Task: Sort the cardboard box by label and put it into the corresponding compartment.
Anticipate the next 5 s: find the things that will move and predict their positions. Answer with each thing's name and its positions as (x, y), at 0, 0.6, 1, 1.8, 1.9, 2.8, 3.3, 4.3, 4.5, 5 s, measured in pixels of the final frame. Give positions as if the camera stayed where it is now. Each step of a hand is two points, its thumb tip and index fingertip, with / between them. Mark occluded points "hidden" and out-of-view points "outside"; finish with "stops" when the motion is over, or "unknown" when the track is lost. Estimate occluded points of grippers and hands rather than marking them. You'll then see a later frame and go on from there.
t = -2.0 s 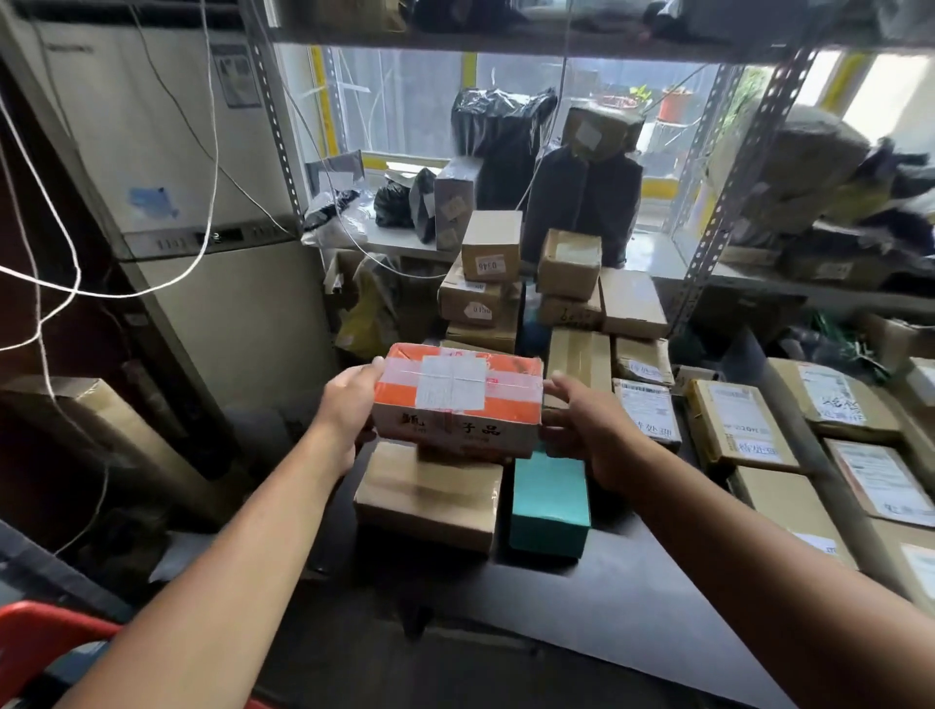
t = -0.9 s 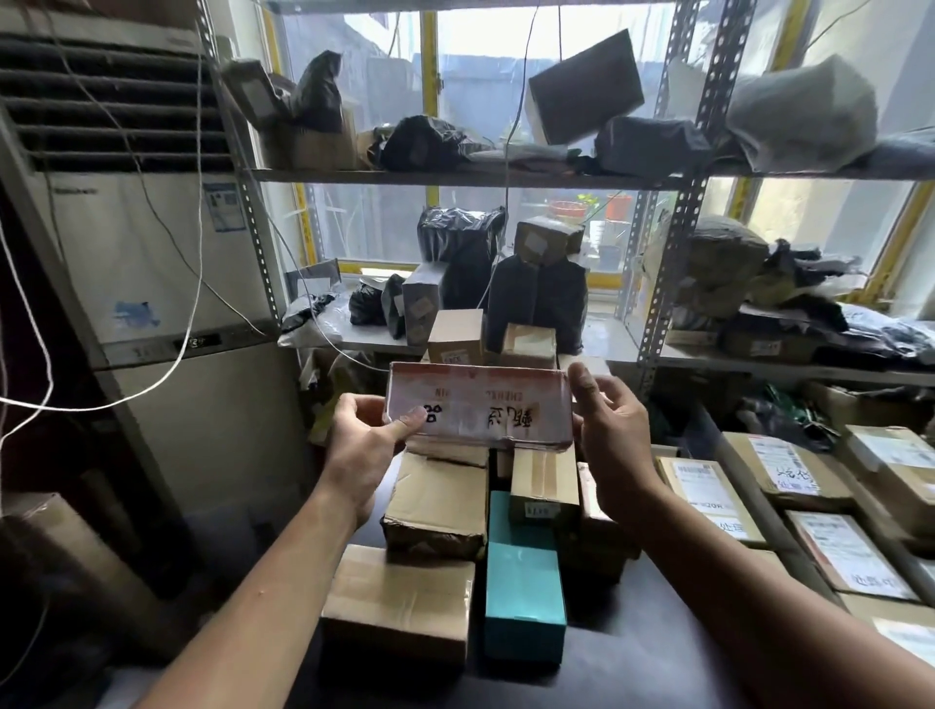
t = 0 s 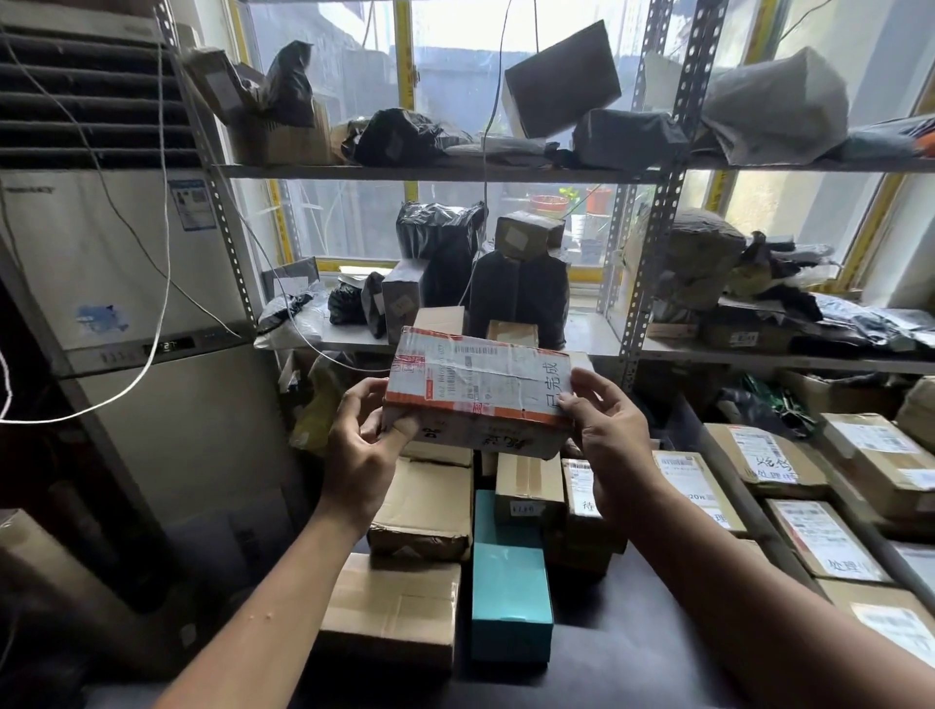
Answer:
orange and white box: (476, 392) (466, 420) (535, 435) (676, 468) (698, 473) outside outside outside stops
left hand: (423, 412)/(397, 381) (412, 373)/(387, 359) (478, 381)/(496, 396) (664, 404)/(688, 428) (693, 411)/(714, 437) outside outside (803, 448)/(779, 441) (737, 451)/(718, 444) (553, 523)/(537, 518)
right hand: (560, 397)/(567, 372) (547, 395)/(536, 398) (570, 435)/(567, 407) (759, 457)/(745, 438) (792, 460)/(770, 441) outside outside (917, 429)/(890, 412) (852, 425)/(827, 415) (679, 491)/(664, 484)

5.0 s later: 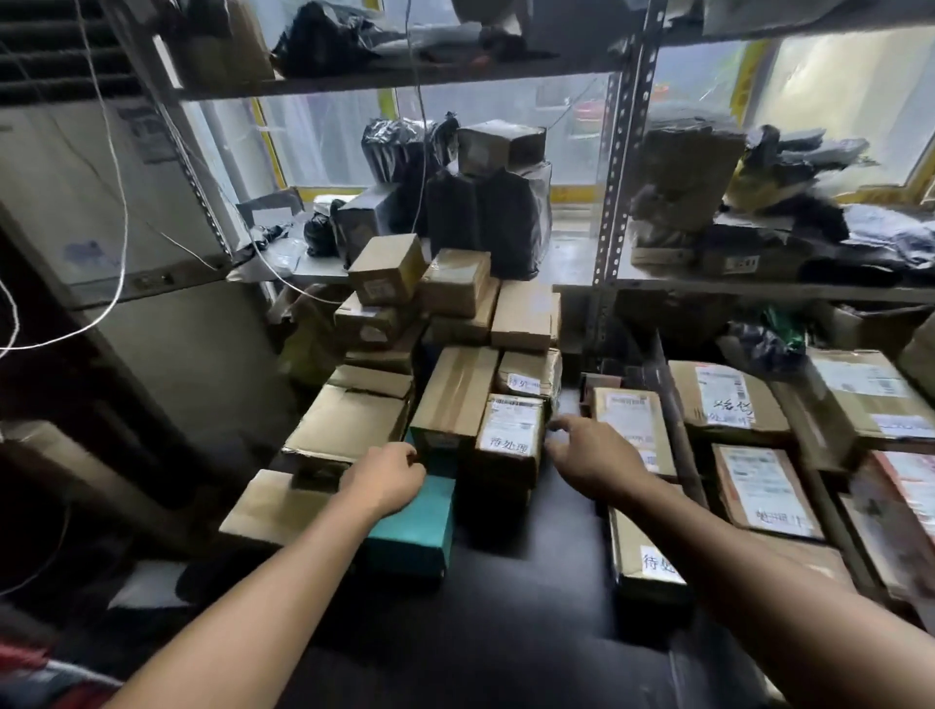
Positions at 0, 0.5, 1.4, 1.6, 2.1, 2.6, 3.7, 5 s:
teal box: (412, 523) (414, 514) (430, 570) (423, 601) (409, 593) (397, 425) (438, 377) (784, 463)
left hand: (421, 461)/(418, 455) (391, 522)/(382, 496) (389, 532)/(378, 551) (376, 548)/(365, 567) (361, 528)/(356, 542) (336, 395)/(326, 338) (354, 316)/(385, 321) (785, 400)/(812, 405)
right hand: (549, 436)/(546, 427) (447, 528)/(457, 518) (443, 540)/(446, 547) (462, 549)/(463, 573) (434, 549)/(428, 556) (413, 405)/(414, 391) (462, 323)/(426, 334) outside/(879, 438)

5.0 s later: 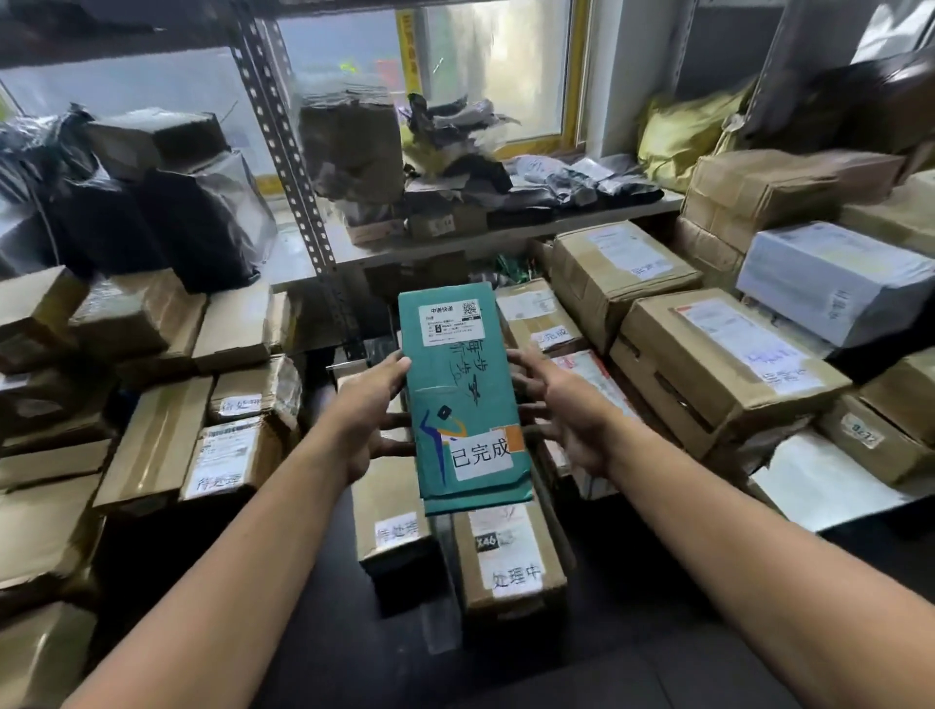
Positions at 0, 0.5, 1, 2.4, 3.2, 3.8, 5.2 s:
teal box: (463, 398) (516, 340) (520, 286) (548, 286) stops
small cardboard box with white label: (231, 460) (231, 460) (231, 460) (231, 460) (231, 460) (234, 465) (284, 455)
left hand: (406, 354)/(432, 350) (491, 299)/(517, 293) (488, 242)/(506, 246) (338, 319)/(340, 314) outside/(11, 469) (156, 464)/(179, 474) (201, 424)/(215, 443)
right hand: (525, 344)/(491, 360) (606, 268)/(567, 290) (545, 195)/(530, 232) (452, 268)/(447, 274) (148, 417)/(151, 427) (228, 455)/(226, 468) (298, 408)/(277, 445)

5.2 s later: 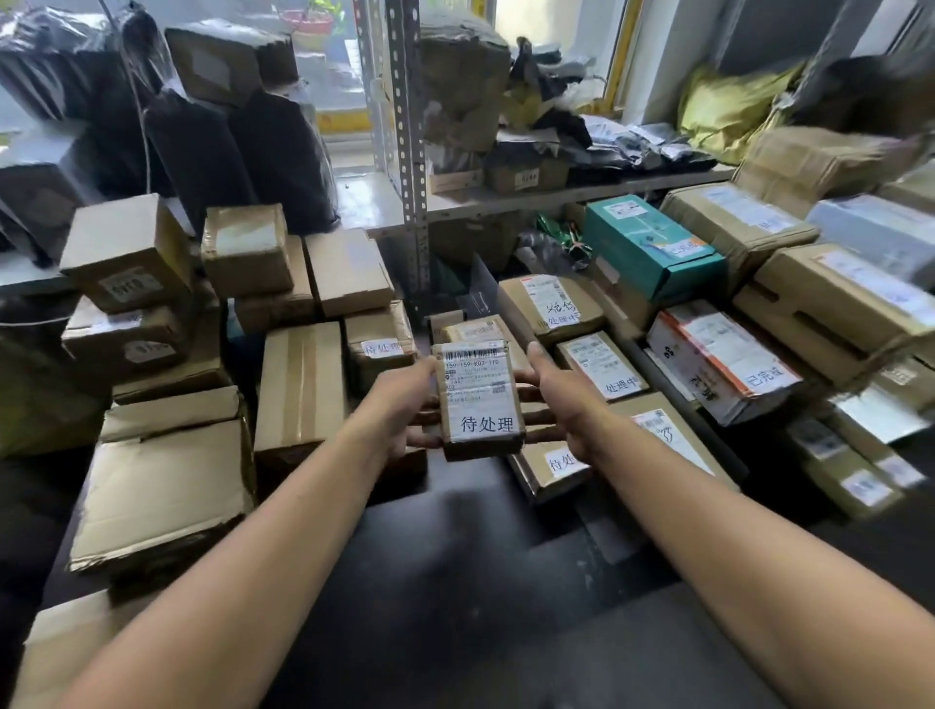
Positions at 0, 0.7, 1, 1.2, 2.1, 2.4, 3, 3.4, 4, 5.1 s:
small cardboard box with white label: (478, 396) (607, 537) (609, 540) (615, 539) (607, 517) stops
large worn cardboard box: (168, 482) (168, 482) (168, 482) (168, 482) (168, 482) (168, 482) (168, 482) (167, 492) (107, 508) (112, 544)
left hand: (442, 360)/(462, 378) (592, 499)/(594, 519) (598, 500)/(608, 521) (601, 511)/(611, 527) (459, 471)/(440, 444) (369, 508)/(354, 475) (65, 567)/(83, 525) (70, 519)/(97, 519) outside/(10, 460) outside/(12, 518)
right hand: (529, 345)/(496, 383) (642, 459)/(626, 512) (628, 465)/(600, 497) (626, 468)/(603, 493) (588, 418)/(571, 409) (512, 430)/(499, 424) (266, 517)/(271, 509) (180, 527)/(220, 516) (144, 445)/(132, 471) (191, 534)/(168, 509)

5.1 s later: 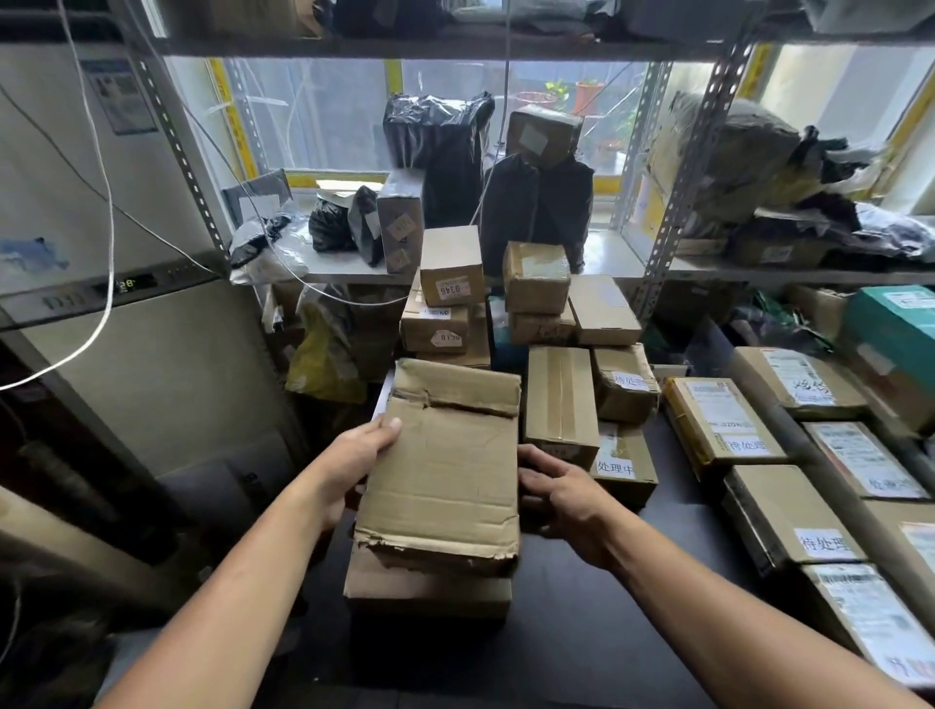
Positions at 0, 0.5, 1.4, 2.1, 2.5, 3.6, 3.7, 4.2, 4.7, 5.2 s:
large worn cardboard box: (443, 465) (451, 393) (513, 379) (529, 372) (586, 378) (839, 346) (830, 340) (794, 352) (811, 345) (821, 345)
left hand: (401, 420)/(419, 421) (376, 378)/(398, 365) (464, 346)/(459, 316) (439, 297)/(482, 330) (512, 308)/(553, 335) (848, 294)/(863, 321) (831, 290)/(851, 316) (808, 302)/(805, 322) (797, 312)/(793, 324) (772, 313)/(740, 291)
right hand: (518, 473)/(501, 450) (576, 394)/(567, 362) (594, 361)/(552, 392) (647, 331)/(587, 348) (732, 341)/(665, 359) outside outside/(920, 314) (882, 294)/(861, 313) (919, 288)/(896, 296) (911, 292)/(885, 278)

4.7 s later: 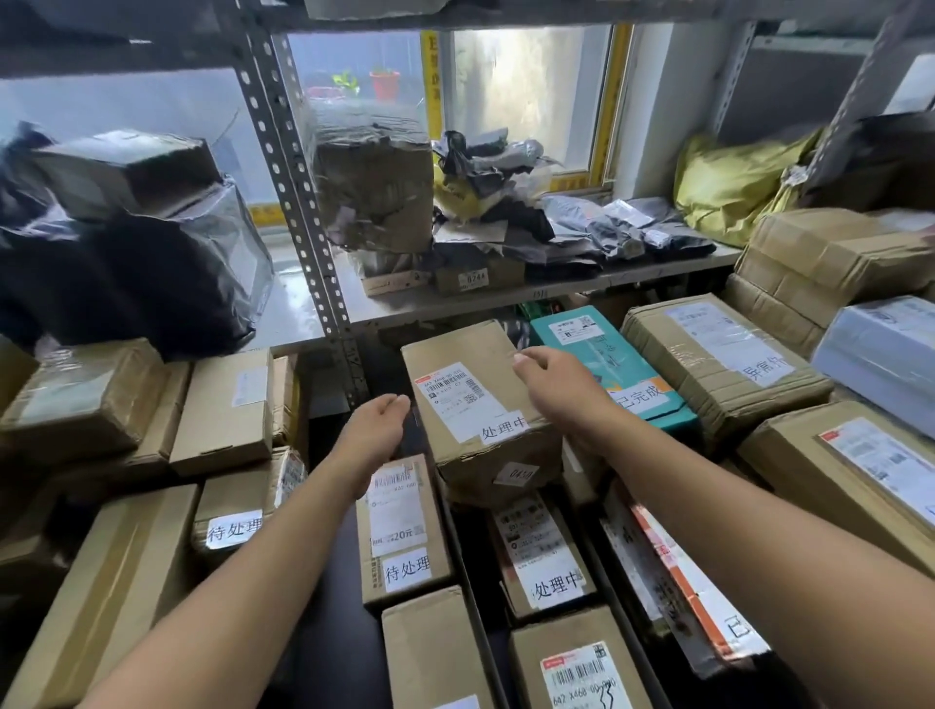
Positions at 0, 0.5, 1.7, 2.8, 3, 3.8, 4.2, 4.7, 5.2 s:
left hand: (408, 396)/(418, 406) (259, 471)/(241, 428) outside outside outside outside unknown
right hand: (515, 352)/(510, 355) (417, 412)/(415, 378) outside outside outside unknown

